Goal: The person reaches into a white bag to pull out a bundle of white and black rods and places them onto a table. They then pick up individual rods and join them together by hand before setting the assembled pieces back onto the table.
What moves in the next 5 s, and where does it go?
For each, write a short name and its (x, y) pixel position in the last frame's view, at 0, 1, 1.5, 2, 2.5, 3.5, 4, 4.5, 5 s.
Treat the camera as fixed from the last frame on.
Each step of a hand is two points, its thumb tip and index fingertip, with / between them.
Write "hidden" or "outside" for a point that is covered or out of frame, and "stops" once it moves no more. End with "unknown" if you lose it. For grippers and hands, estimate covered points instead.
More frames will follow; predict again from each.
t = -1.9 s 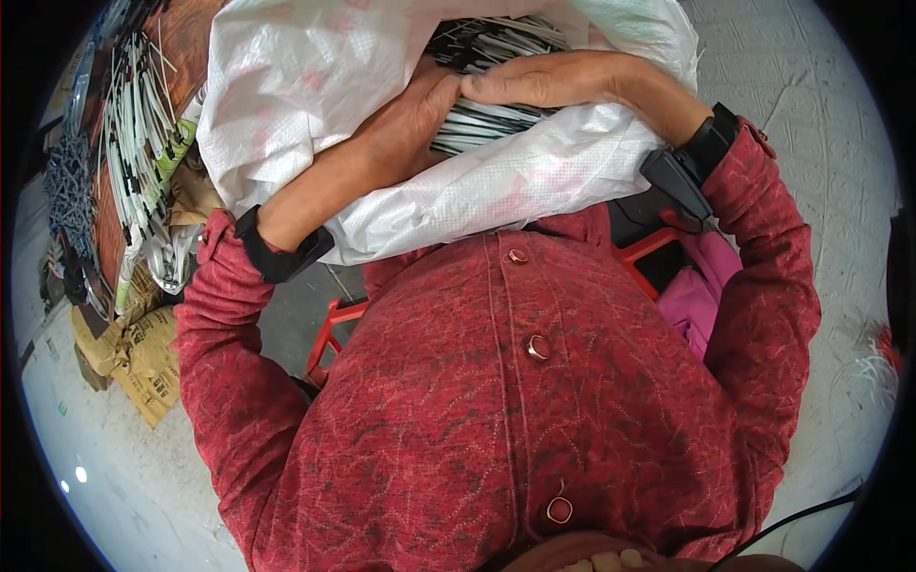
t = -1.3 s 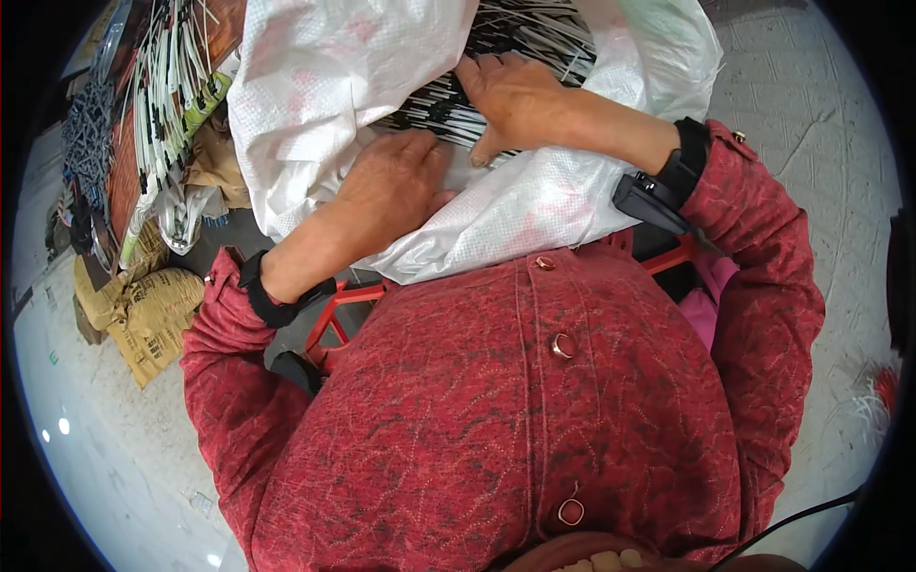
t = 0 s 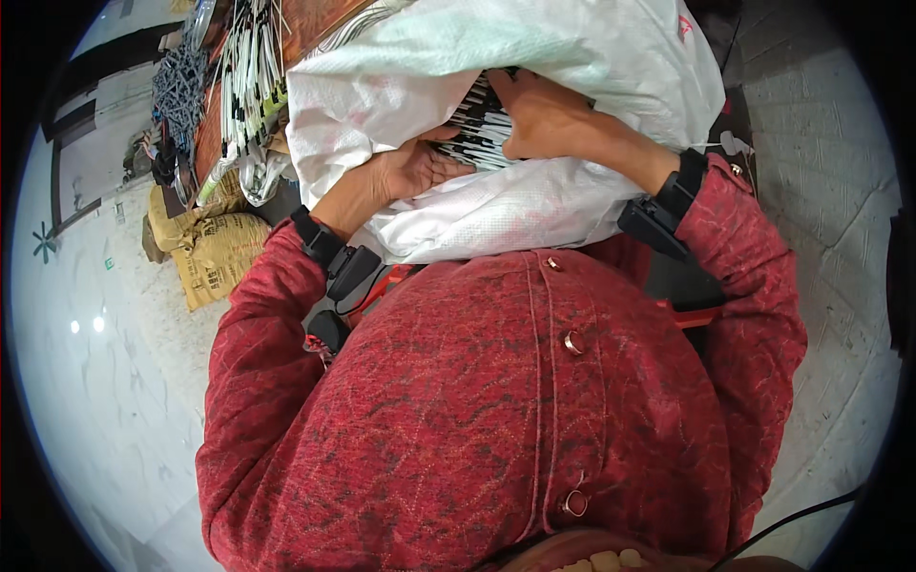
bundle of white and black rods: (482, 126) (498, 125) (501, 121) (584, 73) (602, 67) (524, 85) (542, 107) (520, 138) (497, 157)
left hand: (453, 128)/(466, 153) (426, 120)/(456, 136) (434, 111)/(467, 120) (470, 92)/(501, 112) (487, 81)/(512, 95) (448, 65)/(482, 71) (431, 82)/(469, 74) (409, 104)/(443, 92) (404, 100)/(447, 115)
right hand: (518, 141)/(496, 78) (530, 142)/(525, 87) (535, 152)/(529, 101) (505, 147)/(503, 78) (525, 101)/(519, 63) (542, 100)/(537, 48) (553, 104)/(546, 64) (536, 154)/(512, 84) (544, 198)/(498, 122)

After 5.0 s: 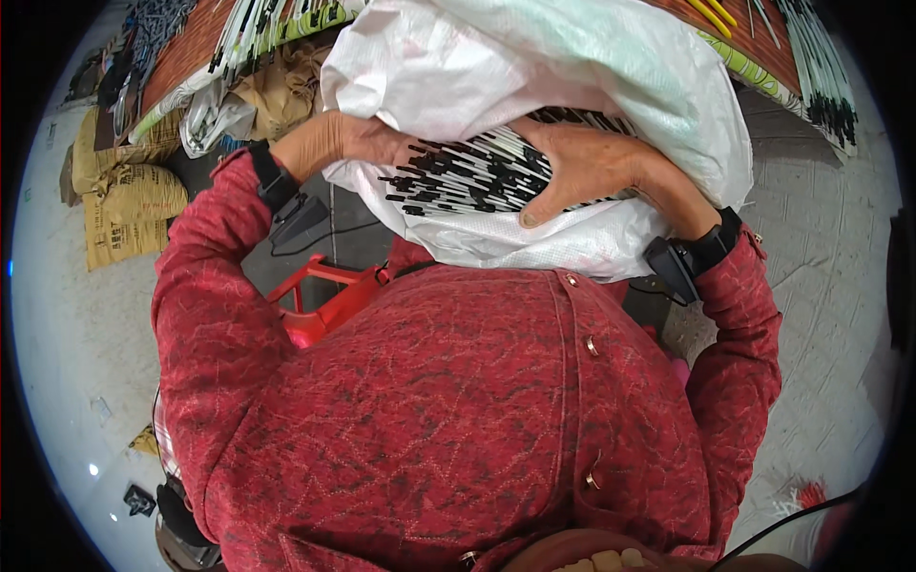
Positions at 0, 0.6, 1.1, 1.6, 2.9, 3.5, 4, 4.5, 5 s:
bundle of white and black rods: (490, 172) (502, 150) (533, 136) (531, 139) (578, 114) (580, 112) (573, 126) (587, 151) (580, 164)
left hand: (406, 85)/(449, 115) (428, 80)/(457, 114) (425, 115)/(474, 125) (530, 153)/(526, 130) (575, 100)/(550, 34) (564, 102)/(545, 14) (578, 127)/(574, 25) (594, 132)/(603, 63) (616, 164)/(618, 42)
right hand: (535, 224)/(498, 138) (550, 192)/(513, 119) (552, 152)/(525, 93) (547, 159)/(528, 88) (556, 122)/(600, 35) (538, 138)/(616, 34) (550, 173)/(628, 62) (598, 190)/(664, 101) (624, 159)/(649, 121)

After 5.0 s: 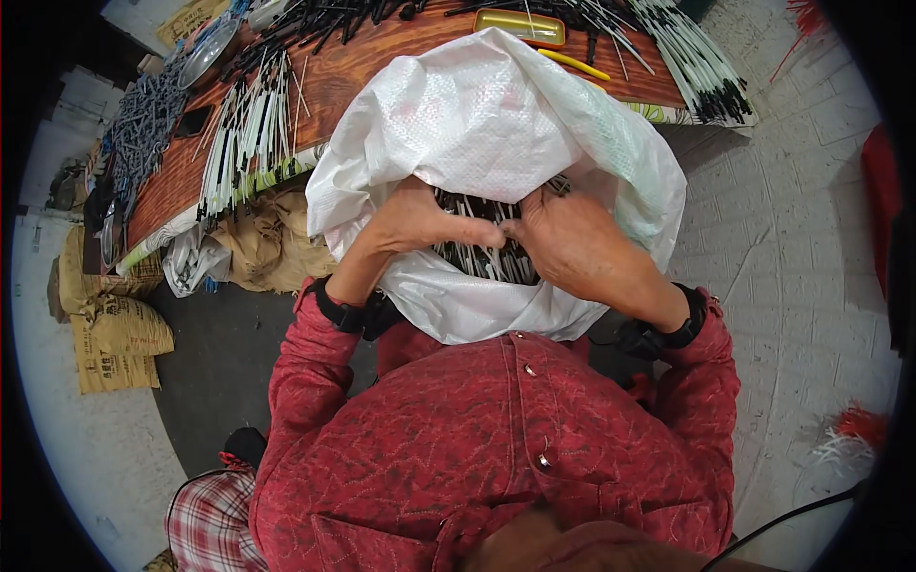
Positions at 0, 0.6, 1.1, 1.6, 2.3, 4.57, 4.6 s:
white woven sack: (497, 183) (497, 183) (497, 183) (493, 175) (482, 181) (492, 205) (492, 205)
bundle of white and black rods: (484, 243) (490, 245) (492, 246) (488, 203) (486, 208) (473, 207) (473, 208)
left hand: (502, 233)/(487, 148) (512, 225)/(503, 157) (495, 221)/(500, 169) (510, 212)/(506, 157) (506, 224)/(506, 170) (439, 283)/(450, 208) (439, 287)/(453, 214)
right hand: (515, 229)/(528, 195) (512, 228)/(533, 202) (528, 231)/(541, 203) (521, 134)/(513, 136) (541, 161)/(523, 154) (509, 290)/(528, 180) (509, 290)/(526, 181)

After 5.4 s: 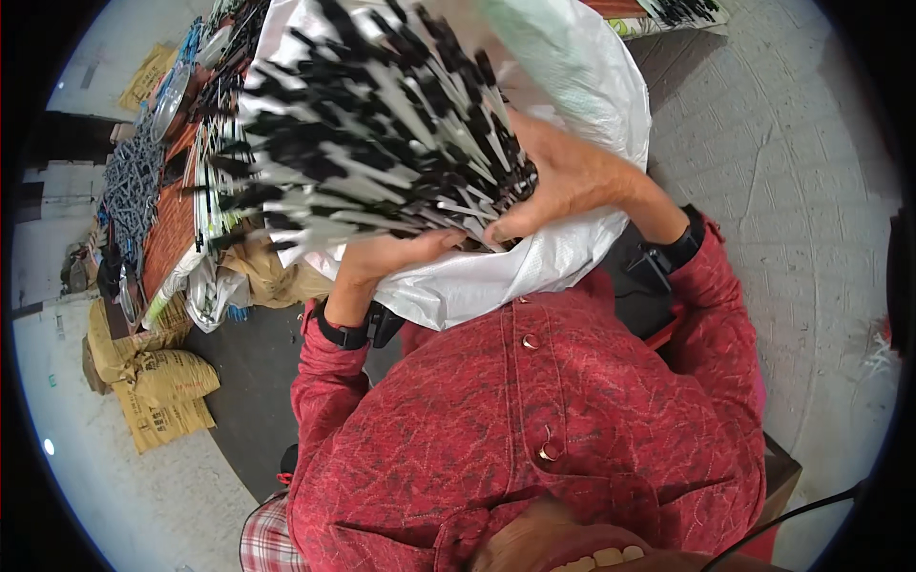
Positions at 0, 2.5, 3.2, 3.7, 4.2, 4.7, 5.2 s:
bundle of white and black rods: (394, 136) outside outside outside outside outside outside
tangled white rods with black joints: hidden hidden (856, 106) (699, 104) (704, 100) (702, 83) (702, 83)

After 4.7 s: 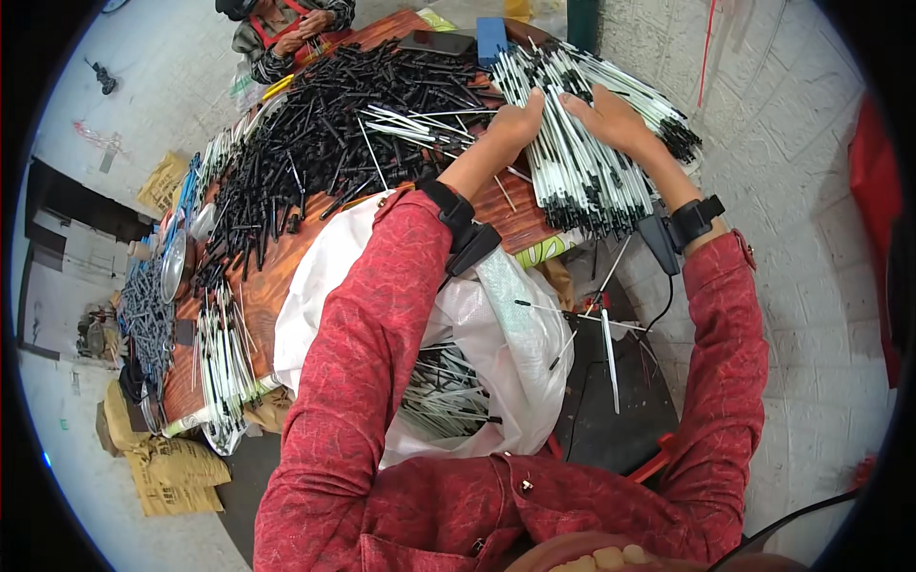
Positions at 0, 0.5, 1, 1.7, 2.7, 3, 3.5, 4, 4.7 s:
bundle of white and black rods: (572, 143) (562, 149) (561, 145) (548, 129) (565, 133) (567, 132) (570, 130) (578, 123) (578, 123)
tangled white rods with black joints: (601, 317) (601, 317) (601, 317) (601, 317) (601, 317) (601, 317) (601, 317) (617, 285) (722, 113)
left hand: (535, 88)/(537, 114) (530, 101)/(501, 128) (501, 93)/(482, 108) (458, 133)/(441, 130) (474, 141)/(480, 120) (497, 144)/(508, 109) (516, 169)/(535, 129) (522, 175)/(558, 152) (525, 184)/(559, 162)
right hand: (563, 98)/(588, 98) (546, 98)/(581, 108) (563, 97)/(586, 94) (556, 200)/(545, 163) (648, 189)/(657, 170) (656, 180)/(665, 162) (650, 162)/(660, 145) (592, 285)/(589, 254) (677, 110)/(676, 97)

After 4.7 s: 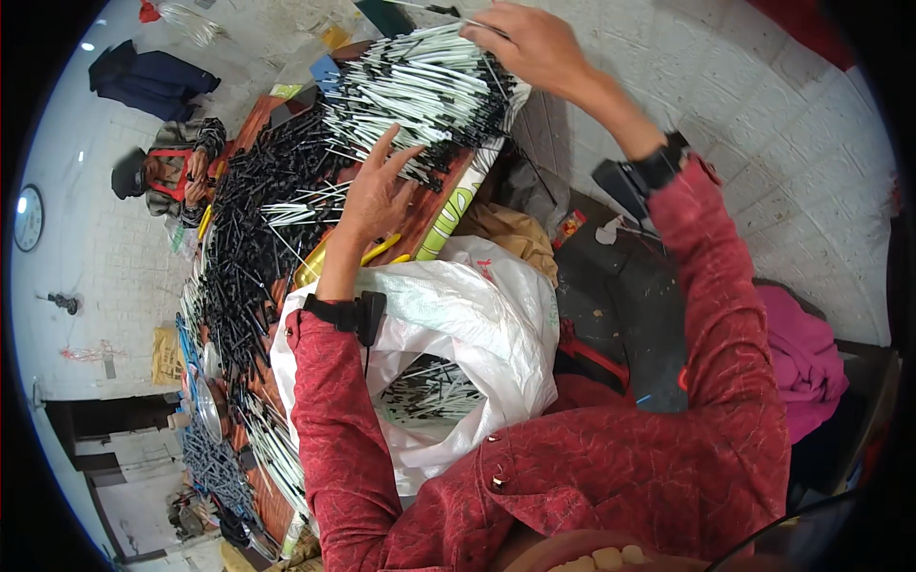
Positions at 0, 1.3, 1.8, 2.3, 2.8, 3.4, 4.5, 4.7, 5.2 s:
bundle of white and black rods: (411, 103) (416, 103) (400, 104) (392, 105) stops
left hand: (409, 185)/(423, 148) (410, 155)/(396, 117) (429, 165)/(409, 126) (418, 172)/(410, 140) (416, 290)/(420, 265) (409, 410)/(416, 400) (406, 418)/(410, 406) (409, 440)/(414, 431) (373, 406)/(361, 385)
right hand: (474, 33)/(470, 22) (515, 79)/(506, 63) (455, 82)/(460, 58) (406, 162)/(384, 169) (270, 492)/(246, 506) (323, 209)/(314, 193) (313, 250)/(318, 227) (289, 310)/(282, 296) (487, 387)/(492, 381)

